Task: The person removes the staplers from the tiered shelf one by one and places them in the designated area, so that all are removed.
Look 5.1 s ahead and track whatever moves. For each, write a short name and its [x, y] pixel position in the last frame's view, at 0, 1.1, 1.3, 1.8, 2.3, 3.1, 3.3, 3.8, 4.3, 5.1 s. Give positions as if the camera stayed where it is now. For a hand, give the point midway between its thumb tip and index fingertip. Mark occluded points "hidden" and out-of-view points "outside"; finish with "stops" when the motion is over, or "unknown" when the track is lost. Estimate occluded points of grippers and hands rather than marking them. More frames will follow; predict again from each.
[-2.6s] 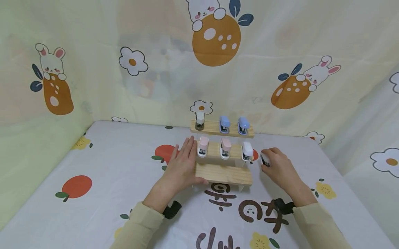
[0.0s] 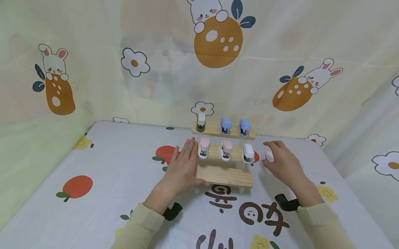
white mini stapler: [248, 153] [248, 153] [247, 154] [248, 155] [252, 154] [266, 151] [269, 150] [275, 152] [280, 154] [283, 158]
right hand: [268, 152] [249, 153] [246, 154] [248, 155] [252, 153] [264, 151] [268, 150] [275, 151] [279, 153] [283, 156]

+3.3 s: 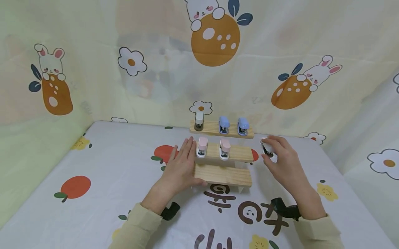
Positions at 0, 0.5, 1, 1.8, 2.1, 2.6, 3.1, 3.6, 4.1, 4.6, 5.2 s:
white mini stapler: [267, 149] [274, 150] [278, 153] [281, 157] stops
right hand: [266, 149] [274, 150] [278, 151] [282, 155] [283, 156] [284, 158] [285, 152] [280, 145] [272, 145] [261, 147] [238, 148]

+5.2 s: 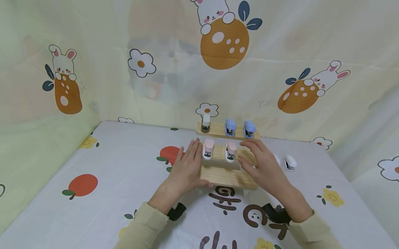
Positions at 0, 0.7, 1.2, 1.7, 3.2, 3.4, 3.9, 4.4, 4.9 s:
pink mini stapler: [231, 151] [230, 151] [231, 152] [233, 152] [259, 157] [265, 158] [282, 157] [296, 157] [303, 160]
right hand: [245, 151] [232, 151] [232, 151] [234, 151] [262, 155] [268, 156] [282, 156] [294, 154] [303, 156]

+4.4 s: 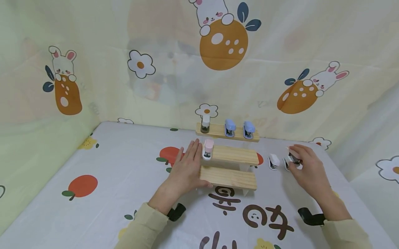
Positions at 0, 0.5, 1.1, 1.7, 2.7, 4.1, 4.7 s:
pink mini stapler: [295, 158] [302, 160] [305, 161] [302, 163] [305, 164] stops
right hand: [294, 154] [302, 156] [306, 159] [303, 161] [304, 156] [274, 150] [255, 151]

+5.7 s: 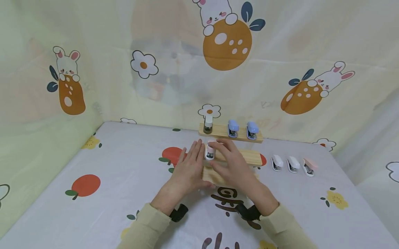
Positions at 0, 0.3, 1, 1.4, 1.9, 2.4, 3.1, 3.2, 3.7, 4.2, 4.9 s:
pink mini stapler: [210, 151] [211, 151] [213, 151] [215, 150] [226, 151] [241, 152] [265, 159] [270, 160] [280, 163] [282, 170] [281, 178]
right hand: [215, 153] [214, 154] [217, 151] [219, 150] [229, 150] [244, 152] [267, 156] [271, 157] [278, 159] [280, 166] [280, 176]

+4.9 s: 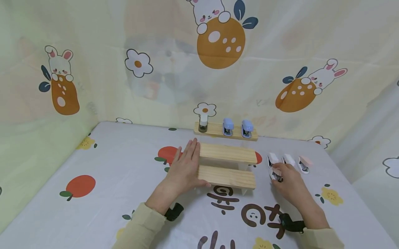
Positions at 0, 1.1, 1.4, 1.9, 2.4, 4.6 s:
blue mini stapler: [247, 129] [247, 129] [247, 129] [247, 129] [247, 129] [270, 134]
right hand: [276, 173] [275, 160] [270, 147] [255, 132] [248, 129] [271, 135]

